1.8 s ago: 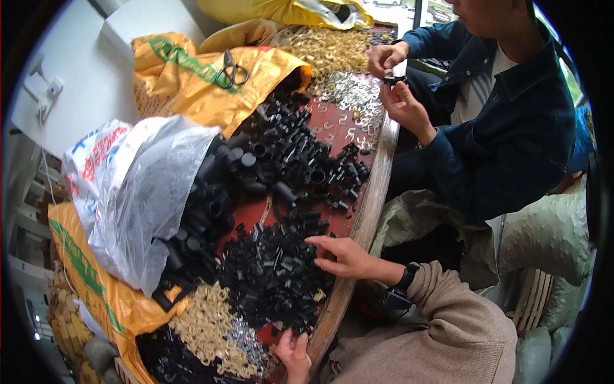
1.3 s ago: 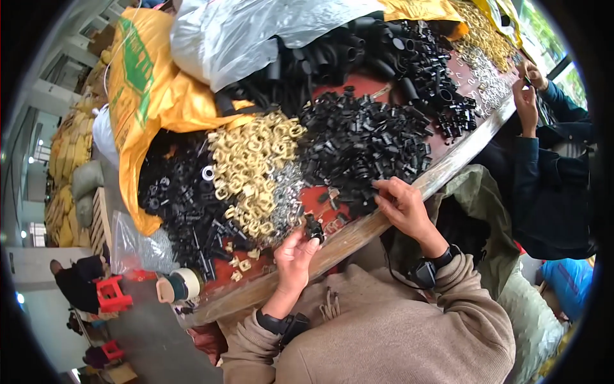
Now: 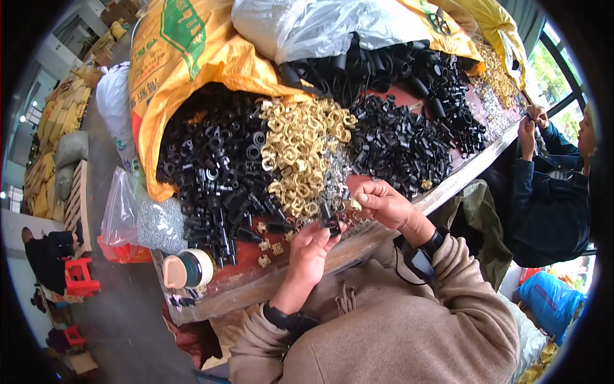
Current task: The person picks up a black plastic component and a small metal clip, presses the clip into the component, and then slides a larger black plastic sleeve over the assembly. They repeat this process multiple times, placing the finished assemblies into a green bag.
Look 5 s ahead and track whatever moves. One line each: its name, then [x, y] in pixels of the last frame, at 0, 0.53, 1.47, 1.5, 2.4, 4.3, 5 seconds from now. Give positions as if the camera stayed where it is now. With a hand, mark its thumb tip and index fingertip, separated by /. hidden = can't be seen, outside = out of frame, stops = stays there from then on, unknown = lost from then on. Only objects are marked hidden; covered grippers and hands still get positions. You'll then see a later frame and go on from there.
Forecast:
black plastic valve core: [330, 222] [334, 225] [349, 267] [349, 267] [315, 215] hidden [344, 222]
beige ring clip: [354, 204] [349, 225] [355, 262] [355, 263] [318, 222] hidden [345, 232]
small black clip with metal hook: hidden hidden hidden hidden hidden [363, 197] [353, 231]
left hand: [324, 230]/[331, 219] [326, 229]/[335, 217] [342, 256]/[351, 258] [343, 257]/[351, 259] [310, 224]/[318, 217] unknown
right hand: [357, 195]/[358, 207] [351, 236]/[351, 226] [368, 266]/[352, 252] [368, 266]/[353, 253] [388, 179]/[385, 170] [365, 196]/[366, 199] [358, 230]/[361, 230]

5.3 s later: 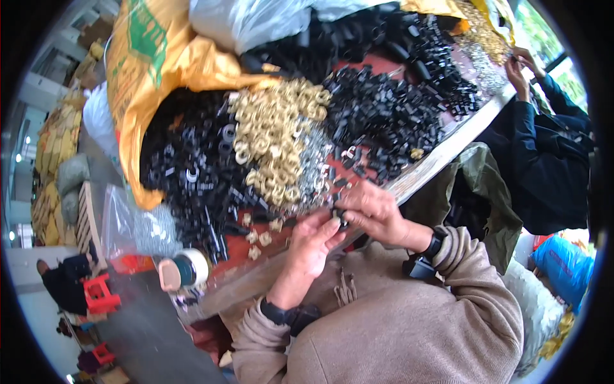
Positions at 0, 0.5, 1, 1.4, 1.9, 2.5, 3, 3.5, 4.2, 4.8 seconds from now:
black plastic valve core: [339, 216] [332, 193] [319, 202] [314, 204] [327, 218] [330, 230] [317, 232] hidden hidden hidden
beige ring clip: [340, 222] [332, 207] [320, 211] [316, 214] [324, 219] [329, 228] [328, 231] hidden hidden hidden
small black clip with metal hook: [344, 221] [337, 207] [325, 212] hidden hidden hidden hidden hidden hidden hidden
large black plastic sleeve: [421, 71] [421, 71] [410, 68] [431, 86] [347, 207] [346, 227] [340, 231] hidden hidden hidden
left hand: [335, 222]/[336, 210] [327, 207]/[335, 198] [313, 210]/[319, 202] [307, 212]/[314, 203] [324, 227]/[327, 211] [331, 234]/[332, 220] [319, 235]/[312, 209] [307, 238]/[280, 208] [257, 221]/[251, 216] [257, 196]/[240, 192]
right hand: [346, 214]/[340, 202] [367, 174]/[365, 165] [414, 81]/[419, 72] [426, 90]/[414, 83] [349, 222]/[335, 194] [354, 237]/[336, 217] [347, 257]/[320, 220] [433, 204]/[439, 180] [360, 189]/[358, 184] [348, 188]/[346, 182]

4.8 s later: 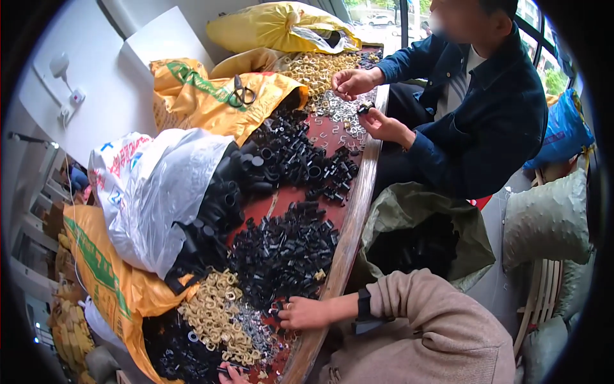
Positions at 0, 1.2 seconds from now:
left hand: [232, 367]/[225, 366] [296, 339]/[290, 338]
right hand: [293, 324]/[289, 321] [337, 175]/[335, 168]

